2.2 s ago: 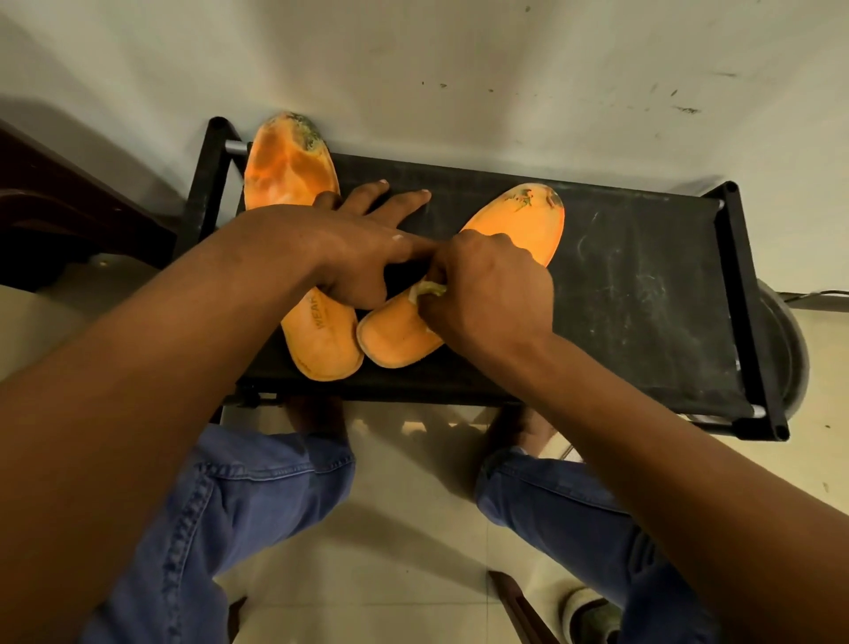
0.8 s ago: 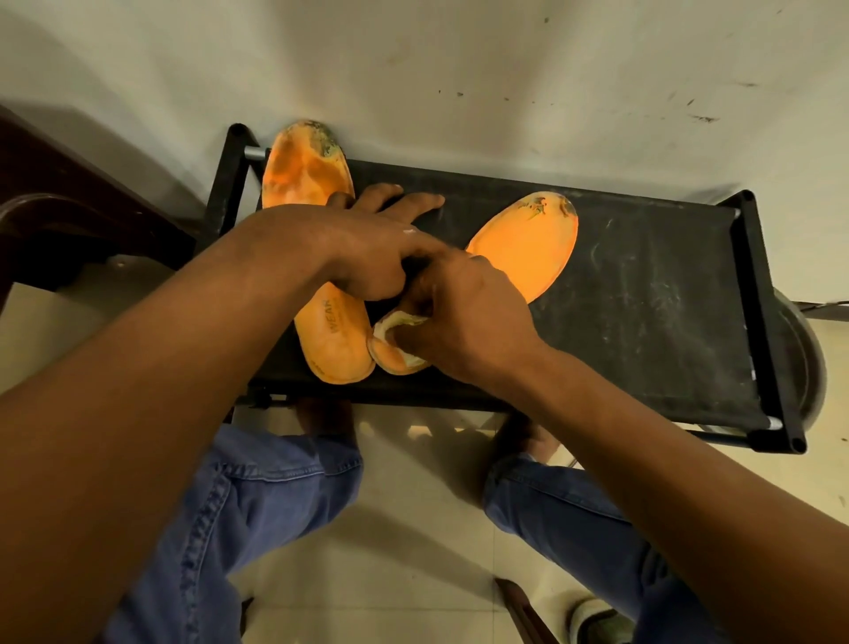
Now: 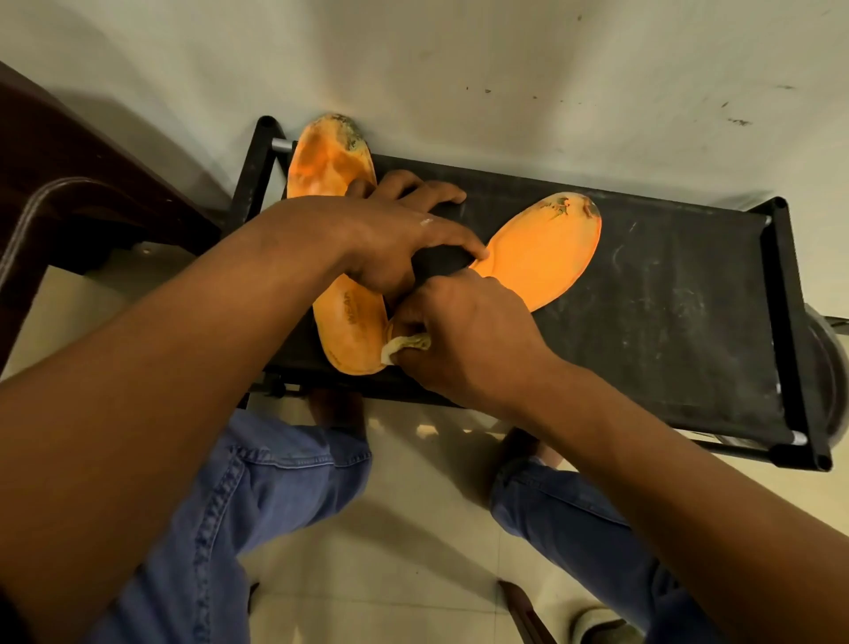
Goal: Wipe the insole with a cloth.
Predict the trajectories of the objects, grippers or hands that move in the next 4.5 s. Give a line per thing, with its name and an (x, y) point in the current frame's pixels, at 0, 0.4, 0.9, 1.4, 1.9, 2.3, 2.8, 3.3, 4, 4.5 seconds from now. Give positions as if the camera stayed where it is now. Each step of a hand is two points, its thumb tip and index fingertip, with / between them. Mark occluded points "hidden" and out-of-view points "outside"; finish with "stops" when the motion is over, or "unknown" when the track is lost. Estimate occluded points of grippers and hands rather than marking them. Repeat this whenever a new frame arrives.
orange insole with tan underside: (497, 275) (489, 283) (491, 284) (486, 282) (492, 286) (503, 285) (511, 284) (511, 284) (505, 288) (505, 288)
small pale yellow cloth: (403, 345) (478, 322) (496, 303) (508, 289) (503, 302) (536, 284) (578, 242) (585, 213) (559, 202) (565, 195)
left hand: (396, 294)/(485, 246) (410, 320)/(481, 243) (416, 323)/(486, 247) (433, 321)/(491, 234) (452, 314)/(526, 229) (461, 315)/(536, 232) (480, 327)/(552, 243) (482, 331)/(554, 245) stops
right hand: (391, 344)/(390, 321) (462, 320)/(467, 300) (487, 301)/(496, 272) (500, 290)/(513, 276) (500, 298)/(510, 279) (530, 283)/(550, 271) (576, 241)/(592, 237) (576, 212)/(588, 214) (556, 198)/(555, 204) (566, 186)/(567, 191)

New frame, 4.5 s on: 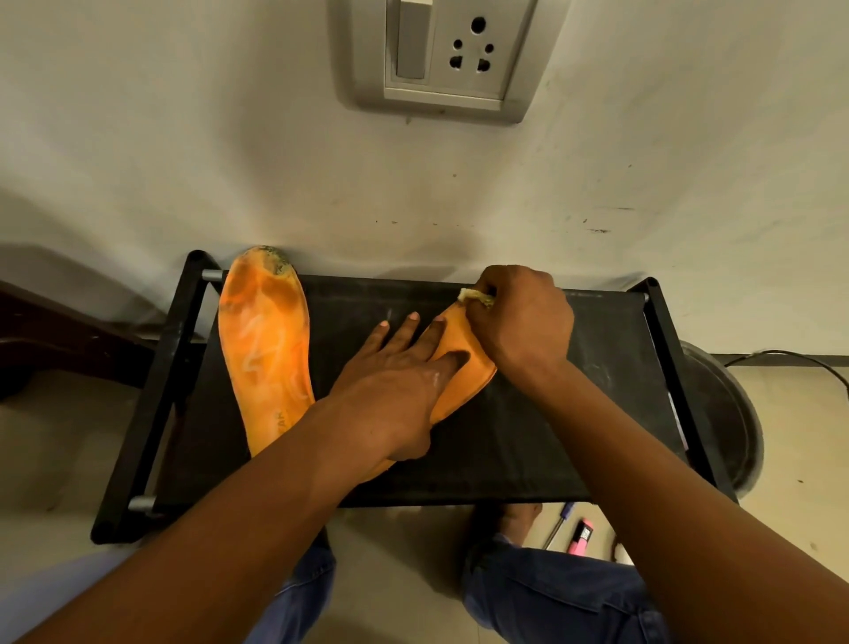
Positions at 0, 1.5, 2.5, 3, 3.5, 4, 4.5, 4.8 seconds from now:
orange insole with tan underside: (432, 388) (423, 384) (438, 383) (434, 370) (465, 405) (464, 413) (446, 407) (440, 403)
small pale yellow cloth: (475, 296) (448, 406) (501, 354) (525, 305) (550, 276) (531, 297) (512, 329) (493, 338)
left hand: (420, 432)/(473, 340) (389, 409)/(446, 323) (455, 425)/(451, 335) (456, 375)/(447, 368) (429, 341)/(447, 340) (510, 421)/(461, 330) (454, 427)/(466, 348) (472, 413)/(461, 343)
right hand: (474, 289)/(476, 292) (438, 397)/(451, 378) (495, 353)/(507, 346) (524, 304)/(530, 304) (538, 267)/(551, 283) (521, 294)/(534, 302) (507, 329)/(508, 320) (496, 343)/(495, 334)

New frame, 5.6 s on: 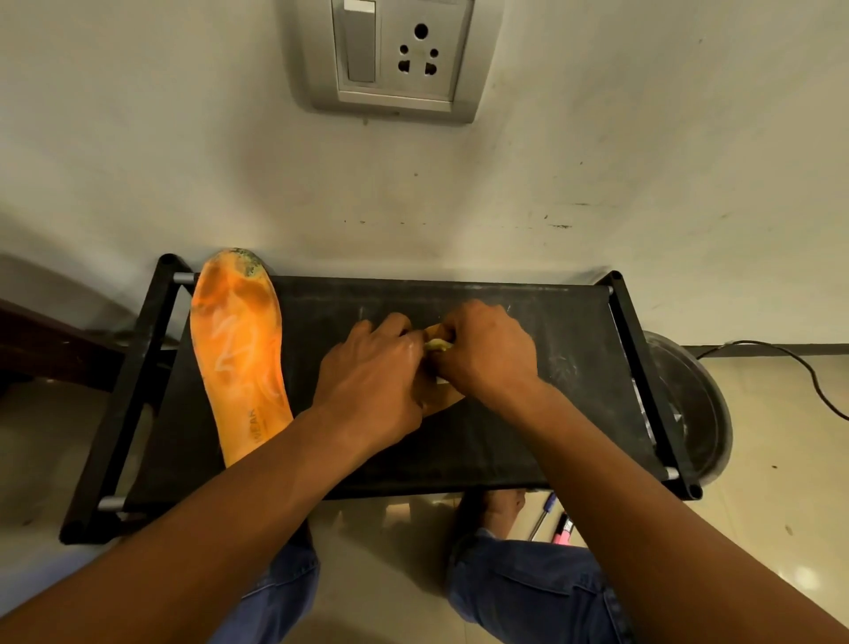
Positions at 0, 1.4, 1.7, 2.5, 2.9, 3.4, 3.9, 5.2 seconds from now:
small pale yellow cloth: (438, 347) (465, 331) (434, 355) (431, 361) (442, 358) (432, 369) (426, 359) (450, 363)
right hand: (437, 352)/(445, 350) (470, 332)/(479, 329) (441, 354)/(450, 355) (439, 366)/(445, 360) (442, 363)/(451, 355) (430, 370)/(440, 358) (427, 358)/(436, 359) (458, 358)/(469, 344)

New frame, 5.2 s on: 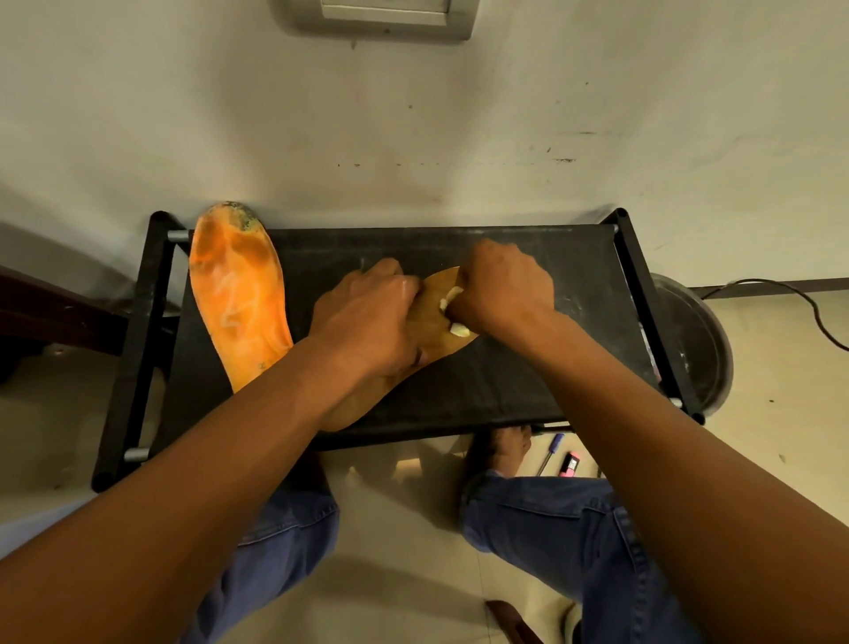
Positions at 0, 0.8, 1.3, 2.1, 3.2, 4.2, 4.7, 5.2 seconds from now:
small pale yellow cloth: (452, 308) (441, 315) (437, 316) (404, 343) (426, 356) (426, 324) (424, 309) (391, 327)
left hand: (429, 354)/(422, 291) (386, 370)/(418, 286) (372, 375)/(416, 291) (376, 376)/(414, 284) (381, 379)/(419, 291) (379, 380)/(422, 290) (353, 380)/(412, 293) (349, 386)/(401, 290)
right hand: (461, 303)/(471, 288) (449, 314)/(455, 302) (449, 313)/(452, 301) (407, 338)/(419, 317) (426, 340)/(429, 324) (431, 315)/(440, 312) (436, 303)/(443, 306) (397, 317)/(402, 317)

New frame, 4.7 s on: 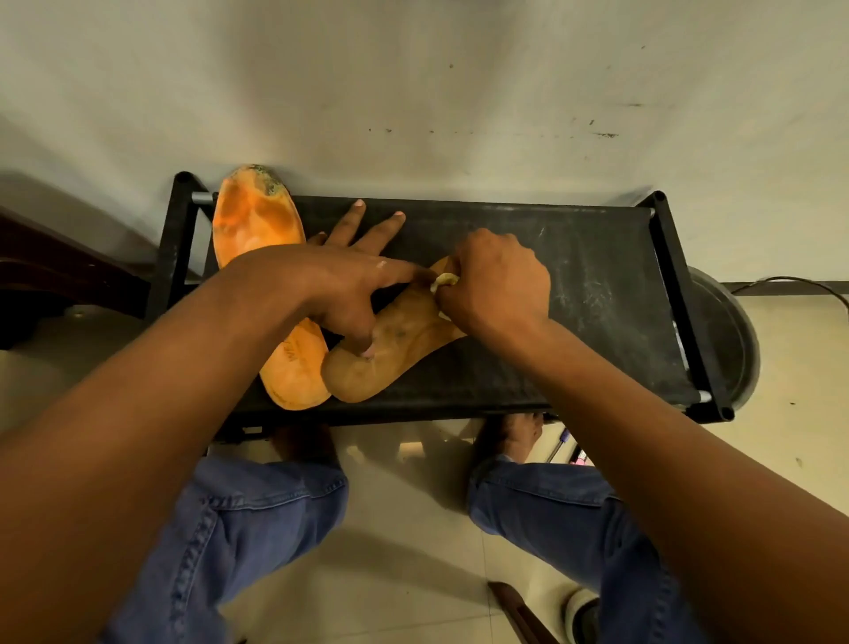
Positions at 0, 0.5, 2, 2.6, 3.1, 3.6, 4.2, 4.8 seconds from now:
small pale yellow cloth: (444, 283) (409, 299) (381, 328) (424, 309) (384, 352) (373, 355) (391, 348) (369, 358)
left hand: (369, 351)/(432, 266) (363, 357)/(420, 263) (363, 358)/(418, 265) (365, 357)/(421, 265) (363, 354)/(427, 268) (361, 323)/(432, 268) stops
right hand: (456, 277)/(464, 280) (416, 289)/(421, 290) (381, 316)/(376, 308) (444, 293)/(430, 283) (364, 339)/(376, 325) (375, 339)/(374, 326) (388, 337)/(389, 322) (361, 358)/(373, 347)

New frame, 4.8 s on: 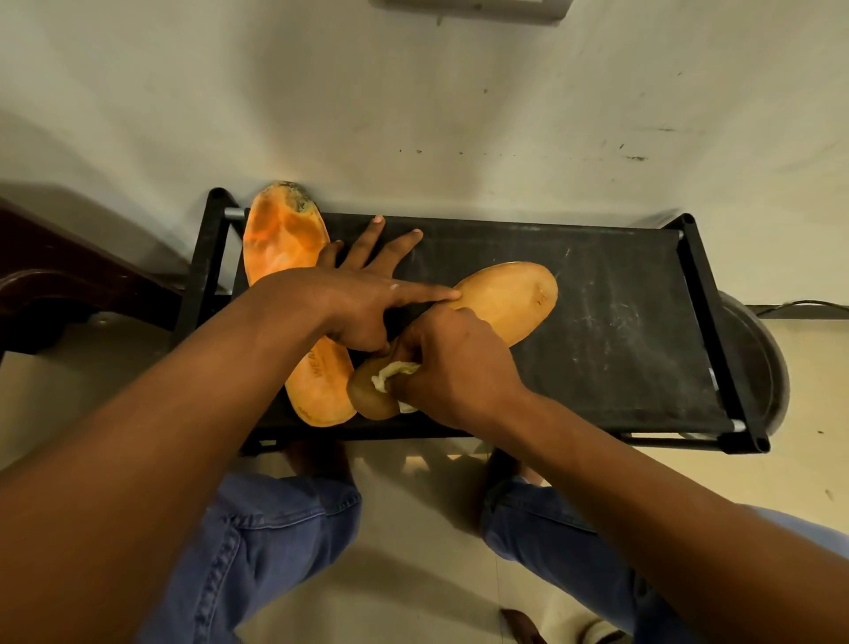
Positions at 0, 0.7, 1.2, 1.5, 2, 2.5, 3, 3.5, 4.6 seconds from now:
small pale yellow cloth: (393, 376) (381, 389) (383, 389) (455, 357) (464, 338) (455, 342) (467, 319) (470, 299) (480, 294)
right hand: (384, 375)/(396, 365) (369, 394)/(380, 374) (377, 390)/(383, 372) (455, 345)/(455, 318) (474, 326)/(477, 311) (468, 333)/(468, 314) (484, 313)/(485, 306) (485, 291)/(487, 292) (503, 293)/(496, 289)

